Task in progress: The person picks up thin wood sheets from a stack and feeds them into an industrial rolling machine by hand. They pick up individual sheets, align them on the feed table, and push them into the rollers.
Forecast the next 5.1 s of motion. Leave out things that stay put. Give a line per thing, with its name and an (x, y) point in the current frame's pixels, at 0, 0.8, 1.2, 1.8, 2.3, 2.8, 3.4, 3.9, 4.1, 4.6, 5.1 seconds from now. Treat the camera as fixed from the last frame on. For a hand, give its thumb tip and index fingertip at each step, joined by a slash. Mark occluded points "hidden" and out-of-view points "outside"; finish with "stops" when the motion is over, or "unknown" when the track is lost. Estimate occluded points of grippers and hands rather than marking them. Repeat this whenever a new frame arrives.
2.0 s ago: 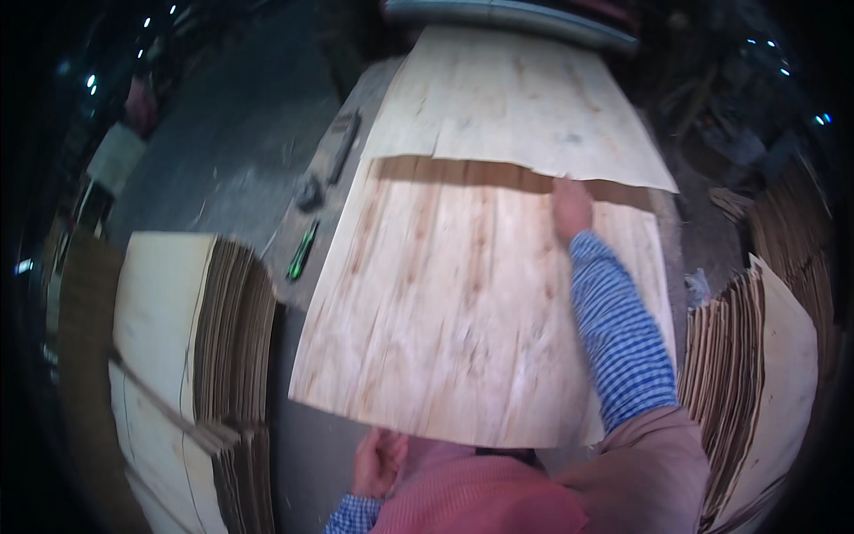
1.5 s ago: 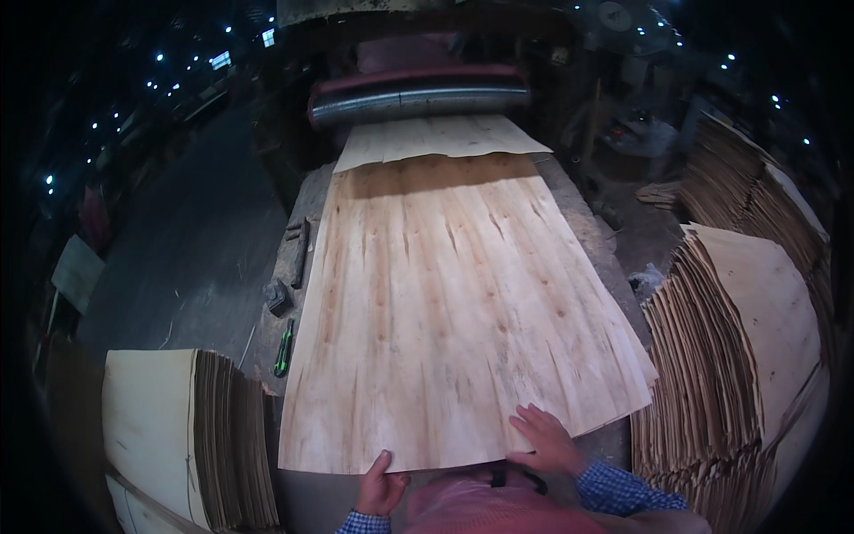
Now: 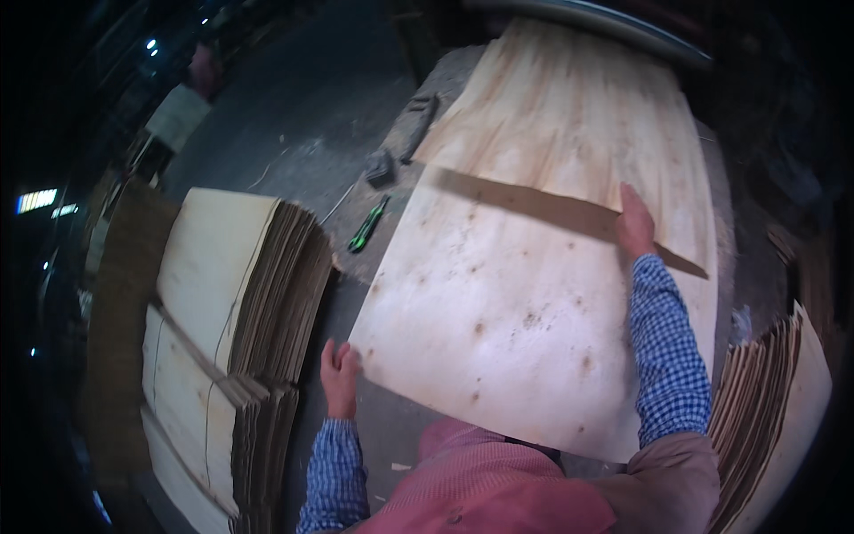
wavy veneer sheet with brown streaks: (574, 117) (604, 49) (604, 49) hidden hidden hidden hidden hidden hidden hidden hidden
pale veneer sheet with small speckles: (514, 274) (565, 247) (561, 231) (579, 170) (574, 127) (590, 89) (590, 89) hidden hidden hidden hidden
pale rippled veneer sheet with dark flecks: hidden hidden hidden (504, 384) (504, 384) (557, 247) (564, 232) (591, 256) (602, 251) (574, 200) (581, 183)
long narrow veneer strip: hidden hidden hidden hidden hidden hidden (711, 303) (711, 303) (711, 303) (708, 249) (717, 227)
left hand: (354, 351)/(338, 339) (388, 370)/(398, 354) (387, 369)/(401, 350) (373, 334)/(389, 324) (358, 336)/(355, 330) (345, 353)/(360, 349) (408, 376)/(423, 367) (387, 357)/(400, 344) (394, 332)/(405, 317) (414, 360)/(425, 347) (415, 342)/(428, 333)
right hand: (629, 210)/(628, 185) (536, 432)/(560, 403) (560, 441)/(574, 407) (609, 358)/(618, 311) (622, 219)/(620, 191) (578, 361)/(590, 339) (560, 441)/(572, 407) (555, 435)/(565, 401) (555, 417)/(575, 381) (693, 353)/(690, 360) (672, 348)/(677, 348)

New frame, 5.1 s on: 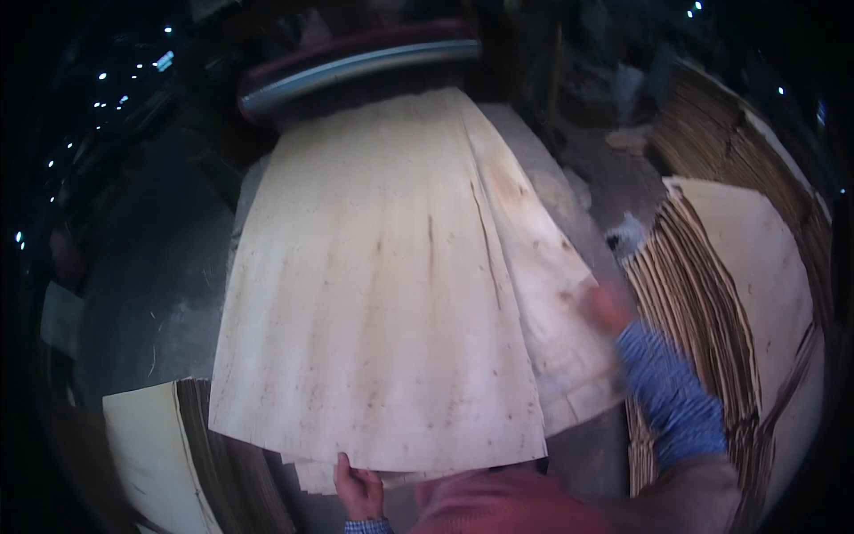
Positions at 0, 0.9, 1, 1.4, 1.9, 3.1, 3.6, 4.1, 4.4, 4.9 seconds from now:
pale rippled veneer sheet with dark flecks: (374, 254) (395, 154) (370, 145) (370, 145) (370, 145) hidden hidden hidden hidden hidden
long narrow veneer strip: (527, 196) (517, 153) (418, 209) (156, 365) (199, 403) hidden hidden hidden hidden hidden
knotty veneer sheet with split corner: (554, 287) (554, 287) (554, 287) (554, 287) (397, 274) (377, 201) (354, 117) (354, 117) (354, 117) hidden
veneer sheet with dark knots and grey stains: hidden hidden hidden hidden (432, 441) (432, 441) (403, 327) (381, 308) (390, 287) (385, 212)
left hand: (339, 458)/(346, 444) (454, 287)/(457, 276) (492, 329)/(501, 306) (165, 370)/(167, 374) (360, 456)/(376, 455) (357, 494)/(363, 490) (355, 475)/(360, 468) (337, 463)/(340, 443) (355, 493)/(355, 474) (296, 445)/(298, 440)
right hand: (564, 312)/(571, 307) (607, 367)/(602, 380) (559, 364)/(550, 369) (627, 327)/(629, 321) (657, 316)/(652, 304) (440, 262)/(423, 249) (465, 347)/(457, 327) (549, 419)/(524, 393) (536, 454)/(518, 431) (489, 340)/(468, 313)

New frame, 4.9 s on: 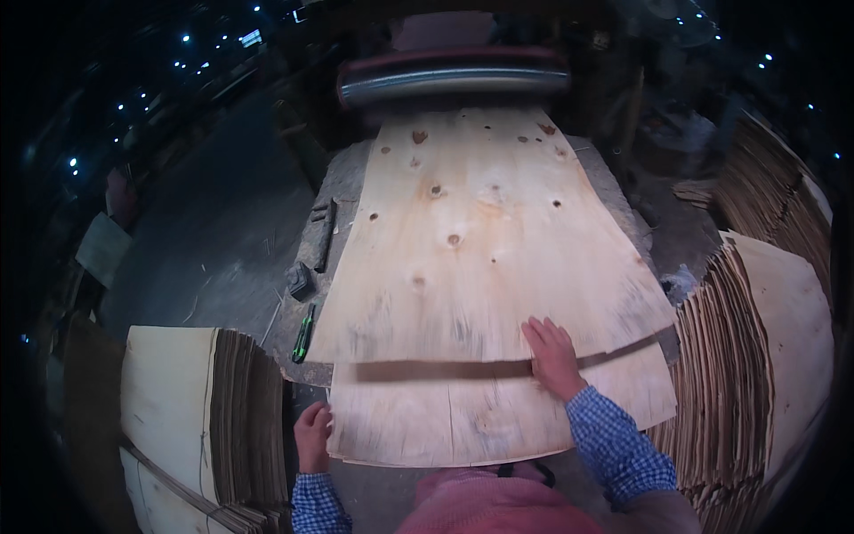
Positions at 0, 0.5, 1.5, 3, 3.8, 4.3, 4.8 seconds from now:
veneer sheet with dark knots and grey stains: (474, 216) (476, 176) (388, 182) hidden hidden hidden hidden
knotty veneer sheet with long crack: (480, 411) (480, 411) (447, 292) (492, 197) (419, 174) (419, 174) hidden
dark ragged bark strip: hidden (591, 269) (591, 269) (683, 302) (371, 340) hidden hidden
veneer sheet with pale swirl and brown knots: hidden hidden hidden (528, 398) (528, 398) (463, 298) (451, 325)
left hand: (326, 412)/(329, 408) (320, 430)/(318, 426) (414, 440)/(424, 433) (408, 342)/(417, 336) (356, 388)/(367, 383) (328, 399)/(329, 396) (324, 400)/(330, 390)
right hand: (540, 355)/(528, 325) (518, 269)/(518, 251) (341, 407)/(334, 404) (687, 312)/(683, 313) (486, 388)/(484, 369) (556, 446)/(558, 412) (555, 447)/(556, 412)

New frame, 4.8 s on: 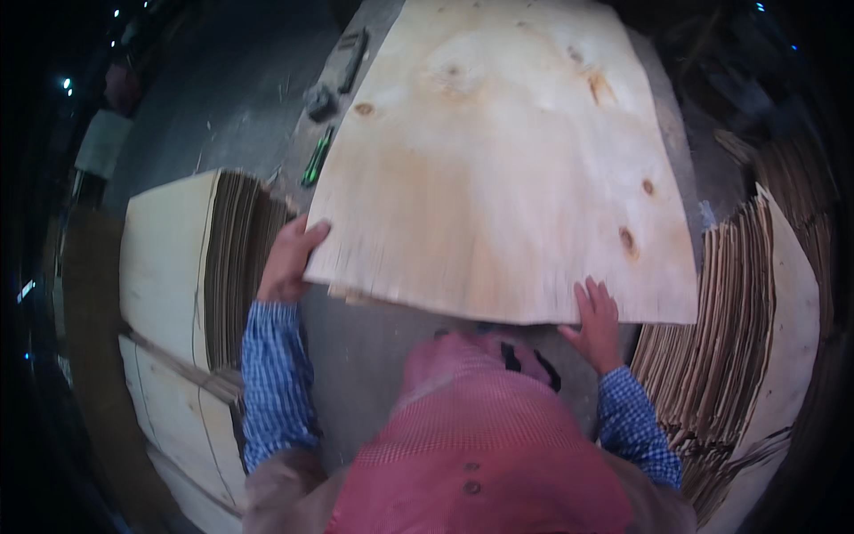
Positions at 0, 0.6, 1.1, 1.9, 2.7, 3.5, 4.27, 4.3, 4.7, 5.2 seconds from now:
veneer sheet with pale swirl and brown knots: (504, 140) (563, 48) (530, 42) outside hidden hidden hidden hidden hidden hidden
veneer sheet with orange V-shaped knots: hidden (514, 268) (514, 268) (529, 130) (578, 57) outside outside outside hidden hidden
veneer sheet with orange-ringed knots: hidden hidden hidden hidden (518, 258) (551, 146) (556, 127) (558, 128) (555, 104) (548, 110)
left hand: (327, 229)/(335, 219) (344, 252)/(361, 254) (417, 315)/(423, 313) (389, 246)/(404, 232) (435, 311)/(442, 321) (441, 292)/(454, 287) (447, 325)/(457, 309) (444, 327)/(453, 311) (427, 291)/(440, 294) (426, 298)/(447, 302)
right hand: (572, 330)/(582, 289) (573, 220)/(569, 183) (553, 117)/(554, 100) (590, 316)/(598, 271) (571, 211)/(571, 177) (562, 253)/(570, 231) (589, 337)/(593, 297) (590, 341)/(594, 301) (579, 289)/(580, 254) (633, 262)/(647, 244)

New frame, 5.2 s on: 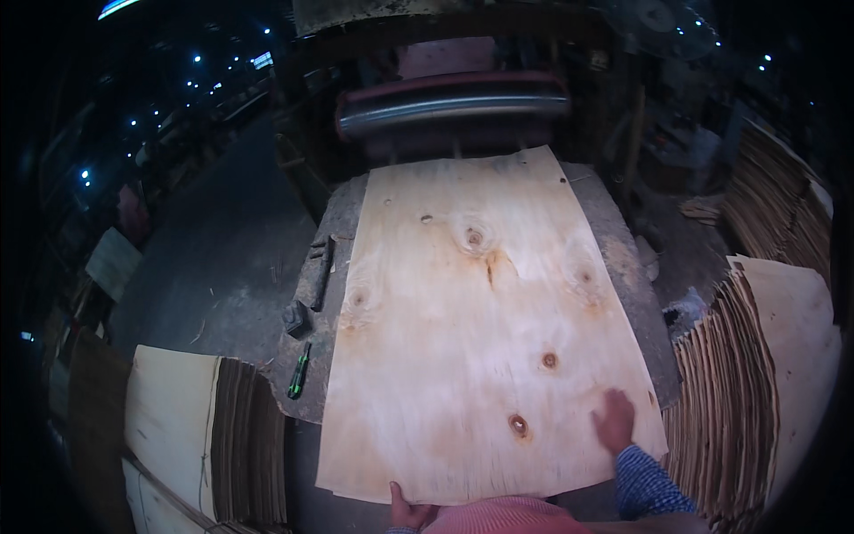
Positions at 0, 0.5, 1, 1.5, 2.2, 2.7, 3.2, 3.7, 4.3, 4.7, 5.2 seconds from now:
veneer sheet with orange-ringed knots: (478, 307) (446, 307) (494, 296) stops
left hand: (391, 485)/(413, 487) (394, 443)/(409, 437) (409, 466)/(419, 462) outside outside unknown
right hand: (595, 419)/(608, 398) (616, 336)/(623, 327) (421, 361)/(419, 337) (410, 344)/(407, 327) outside outside outside unknown

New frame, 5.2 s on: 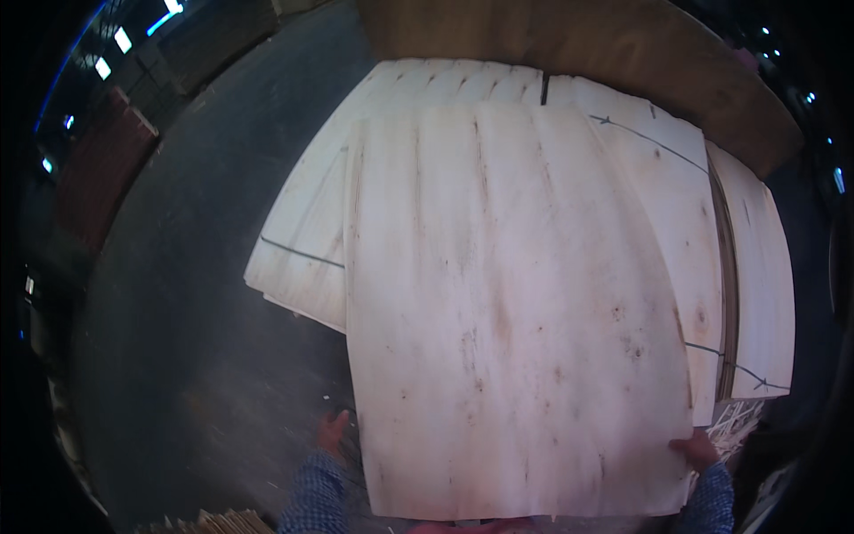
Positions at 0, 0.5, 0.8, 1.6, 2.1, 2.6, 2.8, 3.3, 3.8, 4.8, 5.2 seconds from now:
bundle of pale grey-smudged veneer sheets: (507, 294) (513, 316) (539, 345) (699, 489) hidden hidden hidden hidden hidden hidden hidden
left hand: (350, 412)/(352, 413) (375, 423)/(372, 410) (358, 451)/(353, 430) outside/(612, 511) unknown
right hand: (674, 443)/(675, 435) (660, 415)/(661, 405) (664, 461)/(663, 446) unknown

